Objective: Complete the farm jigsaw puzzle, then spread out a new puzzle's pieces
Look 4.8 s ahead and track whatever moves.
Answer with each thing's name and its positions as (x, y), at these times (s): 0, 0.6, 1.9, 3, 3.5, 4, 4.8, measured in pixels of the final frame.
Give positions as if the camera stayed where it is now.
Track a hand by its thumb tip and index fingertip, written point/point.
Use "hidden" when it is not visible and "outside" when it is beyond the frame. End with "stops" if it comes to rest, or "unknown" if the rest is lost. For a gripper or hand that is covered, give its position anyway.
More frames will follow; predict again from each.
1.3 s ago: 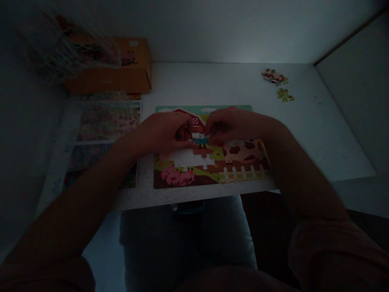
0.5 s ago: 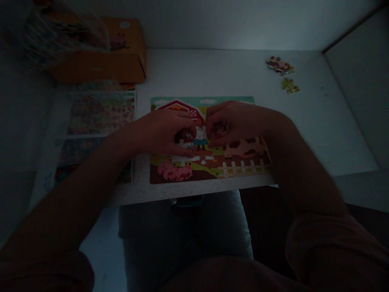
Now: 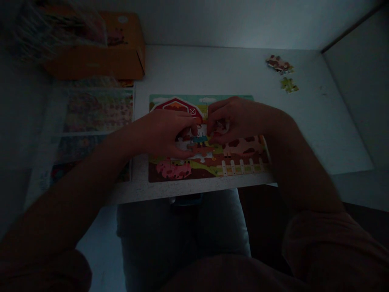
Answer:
puzzle piece with cow spots: (277, 62) (277, 62) (272, 63) (267, 65) (268, 65) (264, 58) (243, 120)
left hand: (196, 152)/(196, 138) (196, 152)/(190, 143) (182, 105)/(172, 102) (184, 109)/(178, 107) (184, 109)/(179, 107) (184, 111)/(180, 108) (181, 113)/(175, 109)
right hand: (209, 141)/(211, 138) (207, 142)/(210, 141) (268, 72)/(276, 63) (264, 72)/(264, 69) (264, 72)/(271, 65) (261, 64)/(269, 61) (245, 135)/(241, 118)

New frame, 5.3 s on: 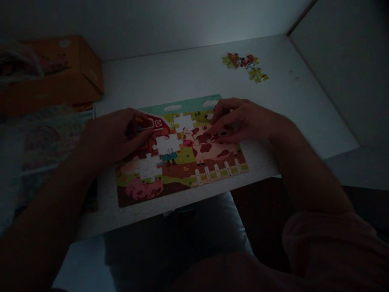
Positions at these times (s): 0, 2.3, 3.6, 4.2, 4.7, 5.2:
puzzle piece with cow spots: (205, 135) (204, 136) (221, 114) (204, 134) stops
right hand: (216, 144)/(205, 136) (217, 145)/(206, 140) (216, 124)/(223, 107) (208, 141)/(203, 131) (210, 149)/(202, 136) (212, 150)/(201, 138)

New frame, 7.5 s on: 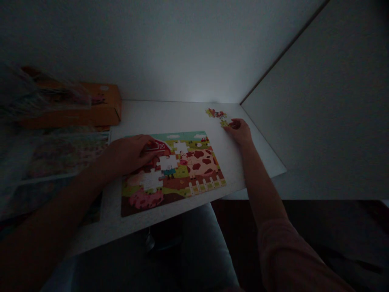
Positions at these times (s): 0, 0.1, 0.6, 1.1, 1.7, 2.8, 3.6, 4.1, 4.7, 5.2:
light green puzzle piece: hidden (225, 123) (211, 121) (173, 134) (170, 139) (163, 139) (178, 148) stops
left hand: (159, 152)/(157, 148) (158, 151)/(155, 147) (158, 152)/(156, 148) (157, 146)/(155, 139) (155, 146)/(154, 139) (154, 144)/(150, 133) (167, 163)/(170, 153) (172, 177)/(180, 154) (158, 154)/(164, 142) (156, 153)/(165, 142)

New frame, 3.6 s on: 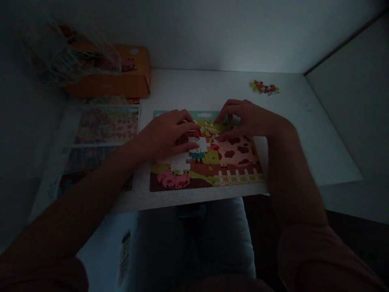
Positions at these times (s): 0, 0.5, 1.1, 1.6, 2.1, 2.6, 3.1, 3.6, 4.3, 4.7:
brown and green puzzle piece: (257, 87) (257, 87) (257, 87) (250, 89) (248, 84) (194, 131) (192, 128) (192, 132) (179, 162) (179, 163)
left hand: (195, 144)/(199, 133) (199, 160)/(210, 136) (186, 133)/(192, 121) (183, 132)/(193, 120) (184, 127)/(186, 117) (194, 125)/(188, 128) (194, 124)/(187, 120) (194, 128)/(186, 123) (179, 115)/(174, 116) (175, 148)/(181, 112)
right hand: (217, 141)/(218, 125) (214, 128)/(211, 111) (256, 94)/(260, 86) (247, 96)/(250, 89) (242, 80)/(249, 83) (195, 128)/(196, 120) (196, 132)/(197, 118) (191, 144)/(192, 121) (182, 178)/(180, 152) (181, 161)/(179, 146)

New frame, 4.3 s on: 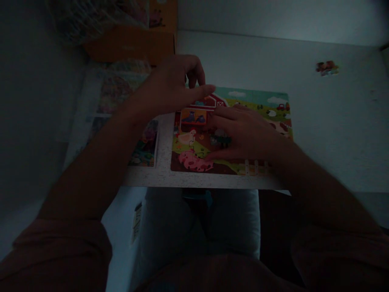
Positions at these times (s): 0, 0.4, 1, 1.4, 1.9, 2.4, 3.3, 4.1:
puzzle piece with farmer's face: (328, 68) (328, 68) (328, 68) (328, 68) (328, 68) (325, 70) hidden (229, 120)
left hand: (209, 88)/(202, 89) (197, 129)/(208, 87) (188, 138)/(209, 97) (205, 141)/(216, 99) (208, 134)/(216, 95) (210, 108)/(220, 68) (209, 96)/(209, 64) (215, 131)/(219, 114)
right hand: (202, 161)/(202, 133) (204, 143)/(202, 126) (206, 139)/(214, 123) (206, 141)/(211, 123) (352, 48)/(354, 47) (320, 65)/(326, 62) unknown

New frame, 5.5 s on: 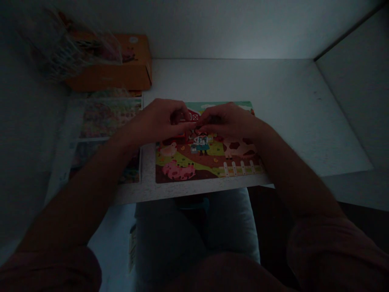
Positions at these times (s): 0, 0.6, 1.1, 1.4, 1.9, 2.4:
puzzle piece with farmer's blue clothes: (202, 150) (202, 150) (202, 150) (202, 150) (202, 150) (226, 133)
light green puzzle piece: (216, 119) (216, 119) (216, 119) (216, 119) (216, 119) (243, 108)
brown and green puzzle piece: (182, 156) (182, 156) (182, 156) (186, 151) (192, 143) (198, 136)
puzzle piece with farmer's face: (200, 136) (201, 136) (200, 137) (202, 137) (202, 137) (225, 121)
farm jigsaw puzzle: (209, 140) (209, 140) (209, 140) (209, 140) (209, 140) (234, 126)
left hand: (191, 126)/(186, 123) (199, 136)/(192, 128) (198, 134)/(195, 106) (204, 142)/(201, 124) (194, 164)/(206, 132) (169, 162)/(138, 123)
right hand: (199, 133)/(196, 128) (205, 134)/(201, 114) (203, 131)/(195, 108) (215, 132)/(210, 119) (196, 157)/(192, 132) (217, 141)/(216, 117)

